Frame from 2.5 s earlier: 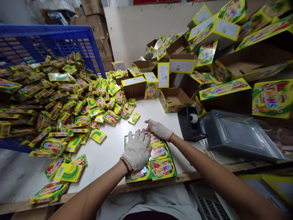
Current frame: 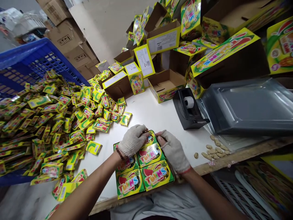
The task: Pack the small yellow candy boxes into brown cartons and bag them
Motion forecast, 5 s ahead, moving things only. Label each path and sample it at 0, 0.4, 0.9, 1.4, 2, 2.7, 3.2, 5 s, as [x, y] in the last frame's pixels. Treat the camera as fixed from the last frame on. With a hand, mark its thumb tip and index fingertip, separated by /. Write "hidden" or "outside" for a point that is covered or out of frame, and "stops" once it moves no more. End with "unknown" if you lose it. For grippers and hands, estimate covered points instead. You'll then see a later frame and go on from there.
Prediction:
left hand: [146, 133]/[147, 134] [144, 131]/[146, 135] [144, 131]/[146, 133] [145, 131]/[145, 133] [148, 132]/[150, 128] [149, 148]/[147, 134] [153, 169]/[147, 147] [149, 166]/[148, 148]
right hand: [157, 136]/[154, 136] [156, 146]/[153, 146] [153, 149]/[151, 144] [151, 144]/[149, 140] [154, 137]/[150, 136] [169, 143]/[166, 134] [144, 157]/[142, 137] [258, 111]/[263, 116]

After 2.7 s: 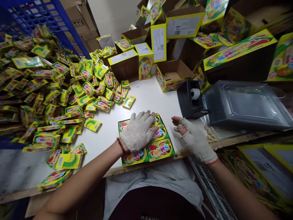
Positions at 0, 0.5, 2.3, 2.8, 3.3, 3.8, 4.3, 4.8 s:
clear plastic cover: hidden hidden [262, 89] [160, 140] [145, 139] stops
left hand: [157, 128]/[155, 116] [155, 146]/[152, 128] [153, 144]/[153, 129] [122, 102]/[123, 90] [122, 119]/[121, 125] [122, 120]/[120, 123] [121, 121]/[122, 125] [143, 129]/[146, 127]
right hand: [177, 125]/[172, 118] [149, 135]/[148, 118] [262, 104]/[266, 107] [182, 100]/[192, 105] [154, 116]/[153, 116] [153, 111]/[154, 113] [152, 113]/[157, 117] [153, 115]/[155, 118]

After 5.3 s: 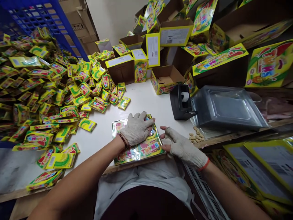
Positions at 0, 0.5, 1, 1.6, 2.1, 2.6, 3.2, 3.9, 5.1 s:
strip of clear tape: hidden hidden hidden hidden hidden hidden [193, 109] [191, 119] [156, 129]
left hand: [151, 127]/[154, 119] [154, 131]/[156, 120] [155, 129]/[153, 117] [152, 127]/[153, 118] [157, 138]/[158, 124] [159, 148]/[157, 125] [160, 148]/[157, 125] [159, 147]/[157, 124] [154, 133]/[154, 120]
right hand: [160, 145]/[159, 128] [163, 147]/[162, 139] unknown

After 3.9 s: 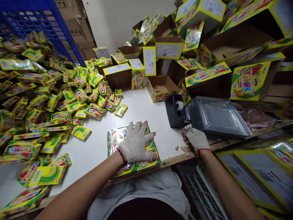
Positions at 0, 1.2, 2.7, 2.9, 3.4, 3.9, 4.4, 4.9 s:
filled candy display carton: [133, 150] [134, 148] [135, 129] stops
clear plastic cover: [133, 149] [134, 147] [135, 129] stops
strip of clear tape: [187, 127] [154, 137] hidden hidden hidden hidden hidden hidden
strip of clear tape: hidden hidden hidden [186, 116] [189, 128] [164, 139] [135, 151] [141, 147]
left hand: [157, 157]/[155, 132] [152, 142]/[152, 129] [127, 153]/[136, 148] [127, 153]/[136, 148] [127, 152]/[136, 148] [127, 153]/[133, 147] [130, 154]/[136, 148] [135, 149]/[137, 146]
right hand: [183, 129]/[186, 134] [152, 145]/[157, 144] [198, 119]/[196, 116] [186, 116]/[188, 121] [188, 129]/[187, 133] unknown

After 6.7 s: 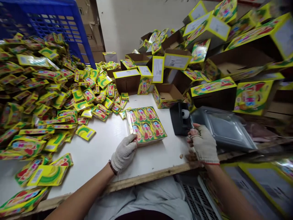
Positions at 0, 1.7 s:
strip of clear tape: [191, 125] [194, 138]
right hand: [188, 130]/[187, 125] [189, 136]/[192, 141]

